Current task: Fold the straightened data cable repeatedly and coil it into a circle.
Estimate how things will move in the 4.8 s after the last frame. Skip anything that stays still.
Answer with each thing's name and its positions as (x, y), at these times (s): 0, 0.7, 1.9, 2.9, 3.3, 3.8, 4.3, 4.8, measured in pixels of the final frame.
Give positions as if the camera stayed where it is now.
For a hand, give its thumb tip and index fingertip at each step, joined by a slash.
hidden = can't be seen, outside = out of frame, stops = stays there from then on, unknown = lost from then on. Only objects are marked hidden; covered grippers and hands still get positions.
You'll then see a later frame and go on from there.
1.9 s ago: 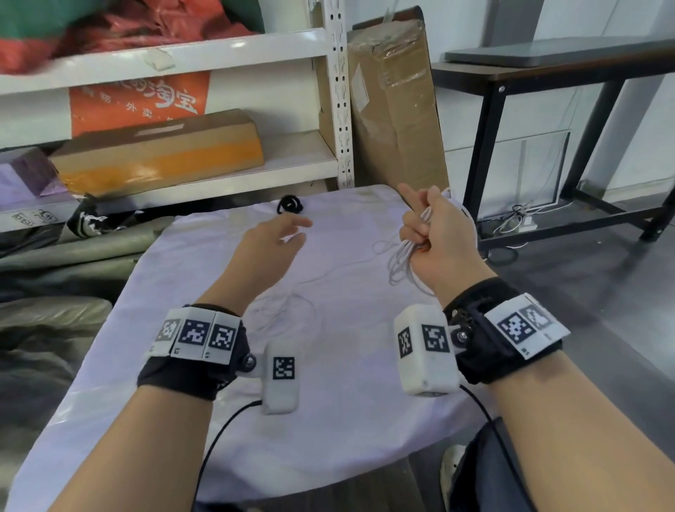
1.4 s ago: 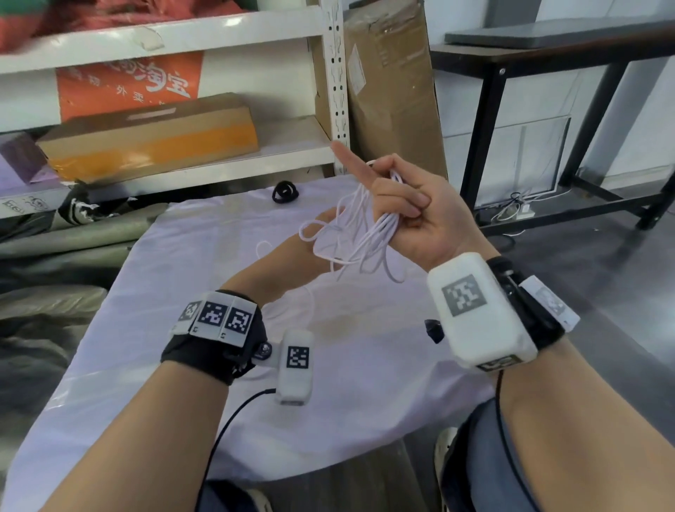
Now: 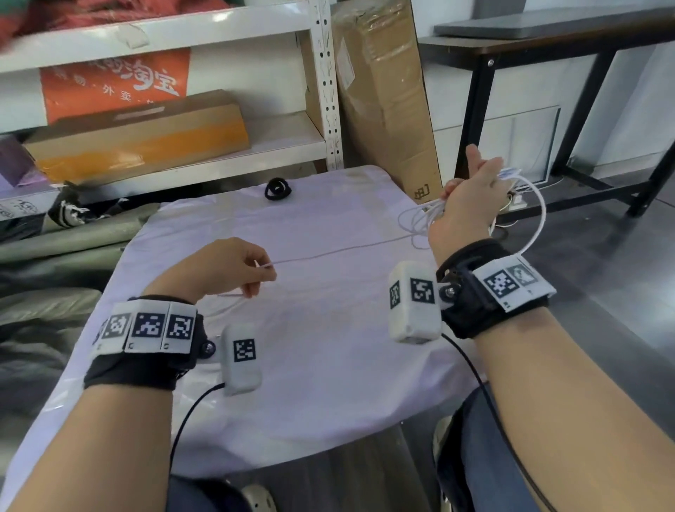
white data cable: (430, 216) (359, 264) (386, 240) (375, 263) (356, 268) (353, 265) (329, 254) (400, 226)
left hand: (278, 271)/(274, 281) (341, 265)/(339, 274) (249, 244)/(260, 244) (228, 223)/(242, 209) (310, 239)/(320, 224) (306, 219)/(311, 218) (304, 206)/(307, 230) (327, 260)/(325, 275)
right hand: (494, 164)/(473, 163) (323, 227)/(316, 245) (416, 175)/(422, 184) (378, 187)/(374, 201) (344, 193)/(346, 214) (340, 193)/(341, 217) (348, 170)/(350, 198) (475, 175)/(458, 181)

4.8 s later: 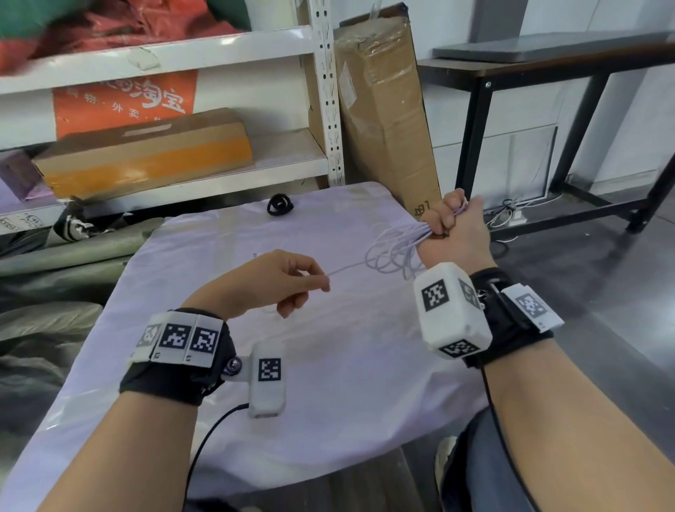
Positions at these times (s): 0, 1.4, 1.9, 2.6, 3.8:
white data cable: (401, 245) (363, 271) (353, 262) (395, 251) (399, 260)
left hand: (328, 277)/(326, 292) (335, 253)/(338, 260) (325, 227)/(312, 242) (293, 257)/(293, 254) (259, 251)/(264, 241)
right hand: (475, 195)/(458, 201) (342, 247)/(329, 261) (337, 219)/(332, 263) (449, 191)/(446, 207) (455, 194)/(438, 205)

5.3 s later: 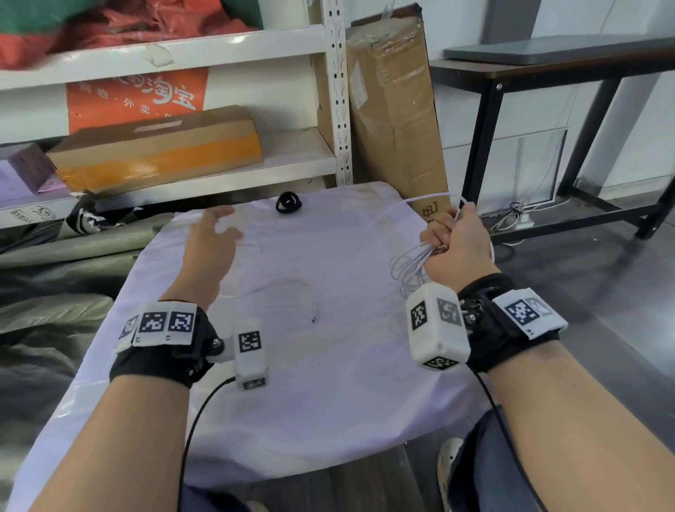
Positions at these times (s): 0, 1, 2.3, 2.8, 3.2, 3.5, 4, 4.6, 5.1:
white data cable: (413, 264) (392, 278) (350, 278) (346, 262) (409, 239) (431, 242) (532, 226) (411, 227) (381, 284)
left hand: (228, 230)/(232, 210) (273, 247)/(292, 227) (350, 271)/(362, 213) (356, 253)/(354, 265) (342, 277)/(342, 303) (327, 317)/(326, 322) (245, 258)/(249, 263) (324, 233)/(342, 256) (285, 194)/(296, 219)
right hand: (463, 205)/(452, 211) (407, 200)/(395, 219) (334, 224)/(343, 259) (370, 186)/(379, 215) (464, 184)/(472, 189) (478, 202)/(470, 200) (506, 193)/(499, 186) (373, 228)/(358, 234) (341, 246)/(337, 257)

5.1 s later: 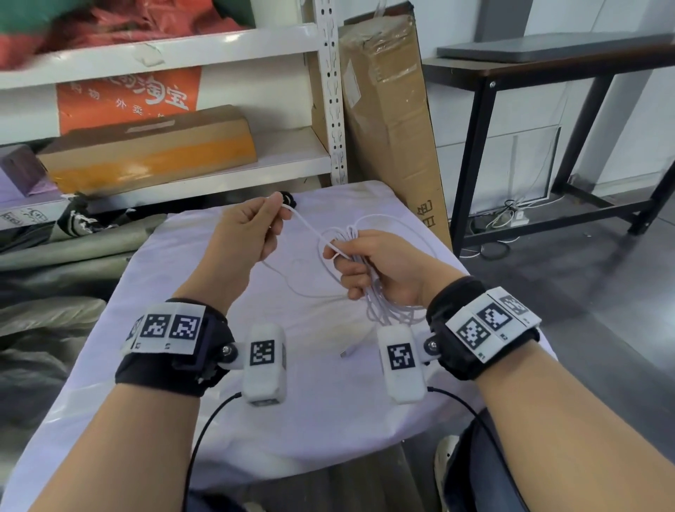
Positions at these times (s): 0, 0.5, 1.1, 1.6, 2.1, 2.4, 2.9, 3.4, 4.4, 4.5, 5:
white data cable: (374, 283) (366, 276) (326, 277) (329, 274) (323, 275) (322, 275) (323, 275) (368, 229) (526, 223) (522, 224) (391, 248)
left hand: (278, 194)/(289, 219) (337, 279)/(349, 207) (314, 246)/(311, 242) (325, 238)/(324, 236) (316, 242)/(315, 244) (305, 239)/(319, 241) (314, 236)/(316, 244) (324, 234)/(341, 265) (295, 283)/(294, 288) (295, 282)/(299, 287) (344, 284)/(353, 288)
right hand: (334, 246)/(330, 257) (330, 235)/(340, 257) (318, 239)/(344, 274) (344, 205)/(345, 238) (333, 208)/(347, 250) (329, 213)/(329, 261) (333, 211)/(335, 246) (420, 174)/(420, 184) (495, 172)/(476, 179) (481, 179)/(466, 182) (364, 230)/(354, 240)

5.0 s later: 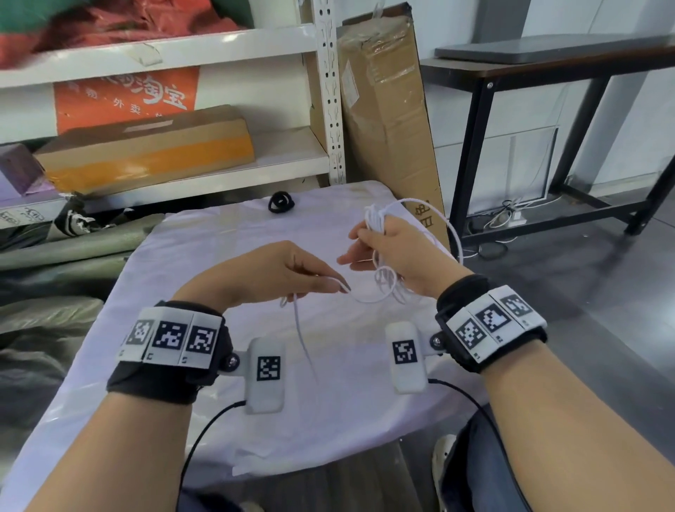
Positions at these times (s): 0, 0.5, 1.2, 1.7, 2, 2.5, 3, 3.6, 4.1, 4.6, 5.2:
white data cable: (388, 248) (355, 275) (378, 244) (345, 277) (337, 277) (332, 277) (352, 258) (425, 235) (388, 270) (349, 289) (335, 287)
left hand: (341, 284)/(350, 288) (307, 226)/(312, 246) (305, 257)/(309, 260) (356, 272)/(357, 210) (322, 239)/(328, 242) (323, 238)/(319, 242) (331, 242)/(344, 252) (300, 254)/(304, 268) (353, 281)/(363, 279) (343, 239)/(347, 226) (327, 231)/(330, 226)
right hand: (361, 230)/(351, 241) (331, 226)/(330, 289) (415, 174)/(404, 192) (335, 212)/(336, 251) (323, 222)/(319, 262) (339, 213)/(348, 246) (388, 184)/(389, 200) (486, 200)/(487, 207) (367, 214)/(363, 228) (334, 221)/(337, 262) (341, 224)/(333, 247)

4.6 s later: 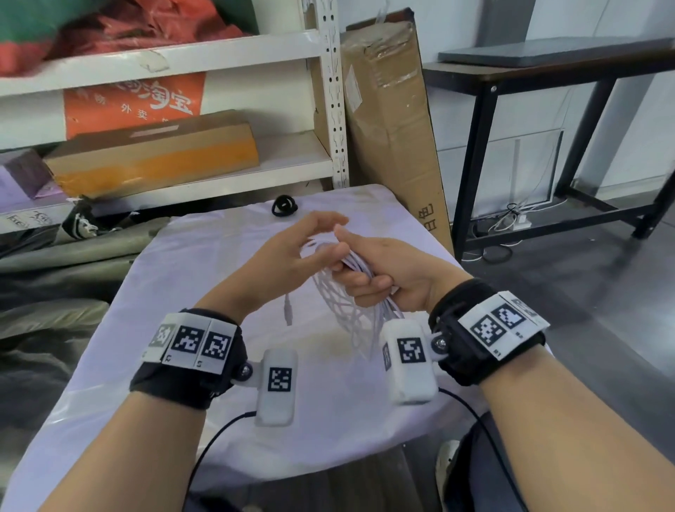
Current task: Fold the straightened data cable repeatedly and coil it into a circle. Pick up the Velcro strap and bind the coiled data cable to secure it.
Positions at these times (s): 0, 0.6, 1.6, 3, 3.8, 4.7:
white data cable: (350, 293) (336, 291) (351, 272) (375, 238) (353, 255) (303, 285)
black Velcro strap: (284, 206) (284, 206) (284, 206) (288, 202) (323, 257) (275, 264)
left hand: (344, 243)/(348, 230) (328, 235)/(331, 230) (322, 208)/(336, 226) (301, 224)/(294, 223) (323, 231)/(331, 221) (229, 222)/(228, 204)
right hand: (335, 225)/(338, 266) (342, 228)/(334, 251) (359, 222)/(363, 244) (387, 203)/(382, 218) (362, 216)/(358, 231) (304, 255)/(312, 276)

